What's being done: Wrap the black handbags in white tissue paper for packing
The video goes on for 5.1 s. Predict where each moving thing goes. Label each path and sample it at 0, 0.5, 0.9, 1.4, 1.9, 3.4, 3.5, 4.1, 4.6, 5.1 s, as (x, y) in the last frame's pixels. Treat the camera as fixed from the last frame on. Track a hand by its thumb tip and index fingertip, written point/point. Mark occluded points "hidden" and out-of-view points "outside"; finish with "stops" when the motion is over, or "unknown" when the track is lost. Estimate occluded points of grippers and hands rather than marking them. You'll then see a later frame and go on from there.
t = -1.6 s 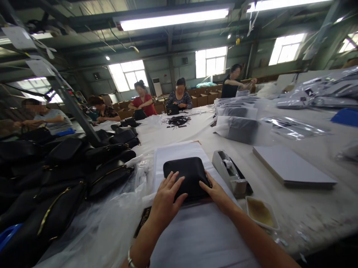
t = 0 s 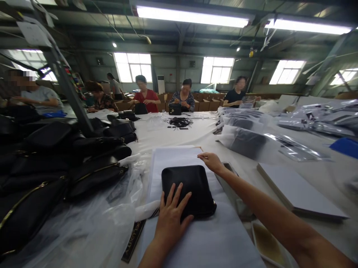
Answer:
white tissue paper sheet: (190, 222) (189, 204) (189, 203) (189, 196) (190, 205) (191, 224) (192, 228) (193, 232) (194, 232) (193, 229)
left hand: (187, 213)/(191, 192) (185, 214)/(190, 192) (185, 213)/(191, 192) (185, 214)/(191, 192) (187, 213)/(190, 191) (194, 215)/(193, 193) stops
right hand: (199, 156)/(197, 158) (192, 156)/(193, 155) (192, 155)/(193, 155) (195, 147)/(200, 139) (208, 158)/(205, 154) (207, 224)/(198, 211) (216, 249)/(207, 233) outside outside outside

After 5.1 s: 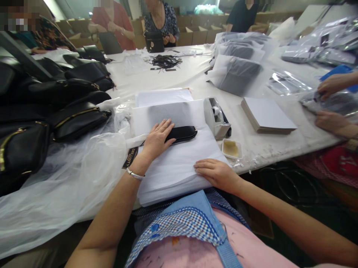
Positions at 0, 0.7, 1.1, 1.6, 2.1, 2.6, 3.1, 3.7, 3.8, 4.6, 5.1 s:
white tissue paper sheet: (179, 151) (178, 150) (177, 151) (177, 150) (177, 150) (177, 149) (170, 137) (172, 125) stops
right hand: (201, 174)/(194, 174) (196, 171)/(199, 172) (196, 172)/(200, 170) (200, 166)/(198, 167) (199, 165)/(194, 158) (194, 161)/(195, 165) (190, 133)/(188, 135) (180, 108)/(182, 112) (178, 108)/(181, 112) (187, 105)/(186, 103) (223, 119)/(220, 123)

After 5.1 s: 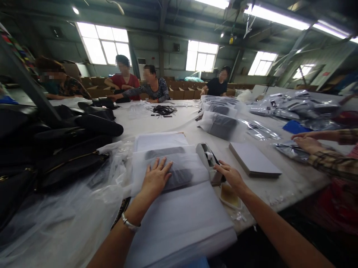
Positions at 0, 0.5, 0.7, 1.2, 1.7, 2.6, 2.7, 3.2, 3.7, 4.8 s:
piece of clear tape: hidden (221, 174) (222, 180) (228, 170) (181, 153) hidden hidden hidden hidden hidden
piece of clear tape: hidden hidden hidden hidden hidden hidden (215, 166) (221, 179) (229, 170) (154, 150)
left hand: (169, 173)/(171, 163) (169, 173)/(171, 163) (169, 173)/(171, 163) (169, 173)/(171, 163) (168, 173)/(171, 162) (169, 173)/(171, 163) (169, 173)/(171, 163) (169, 173)/(171, 163) (169, 173)/(170, 160) (153, 165)/(149, 151)
right hand: (216, 165)/(214, 168) (228, 175)/(223, 177) (224, 180)/(222, 183) (236, 174)/(227, 173) (181, 157)/(183, 157) (216, 163)/(216, 169) (216, 164)/(215, 168) (225, 178)/(221, 181) (239, 174)/(230, 171) (155, 162)/(160, 152)

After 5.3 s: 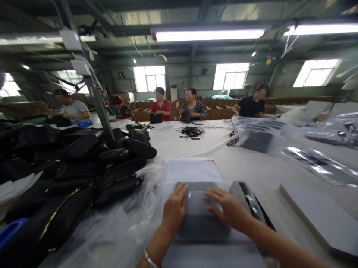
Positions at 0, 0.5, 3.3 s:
black handbag: (201, 211) (203, 197) hidden
white tissue paper sheet: (201, 211) (203, 197) hidden
left hand: (184, 196)/(189, 185) (194, 190)/(193, 181) (50, 244)/(55, 228)
right hand: (209, 207)/(204, 195) (213, 219)/(200, 203) unknown

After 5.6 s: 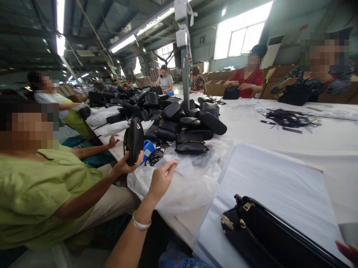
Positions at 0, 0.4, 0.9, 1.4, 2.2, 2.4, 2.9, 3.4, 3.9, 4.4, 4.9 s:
black handbag: hidden hidden hidden (301, 267) (290, 258) (290, 258) (290, 258) (290, 258) (290, 258) (285, 248) (283, 253)
black hang tag with cord: hidden (161, 155) (161, 155) (208, 183) outside outside outside outside outside outside outside
left hand: (175, 166)/(178, 163) (164, 157)/(164, 153) (162, 153)/(163, 152) (216, 174)/(210, 161) (235, 212)/(240, 210) (231, 215)/(236, 213) (250, 265)/(264, 266) (233, 233)/(236, 232) (242, 235)/(241, 240) (230, 203)/(230, 194) (248, 211)/(242, 200)

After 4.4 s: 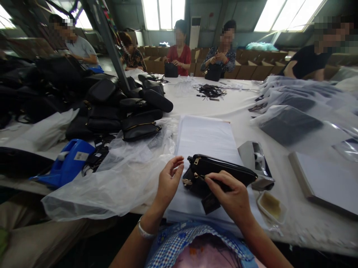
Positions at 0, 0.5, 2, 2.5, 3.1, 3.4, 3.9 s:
black handbag: (220, 176) (219, 179) (215, 181) (214, 183) (217, 184) (219, 185) (222, 186)
black hang tag with cord: (210, 203) (229, 197) hidden hidden hidden hidden hidden
left hand: (185, 165)/(184, 158) (198, 165)/(193, 159) (190, 174)/(190, 170) (190, 173)/(192, 171) (174, 173)/(176, 174) (179, 180)/(180, 181) (189, 183)/(182, 167)
right hand: (207, 179)/(205, 179) (220, 174)/(219, 173) (194, 175)/(195, 182) (194, 178)/(192, 176) (196, 186)/(194, 177) (189, 183)/(185, 176) (193, 184)/(189, 179)

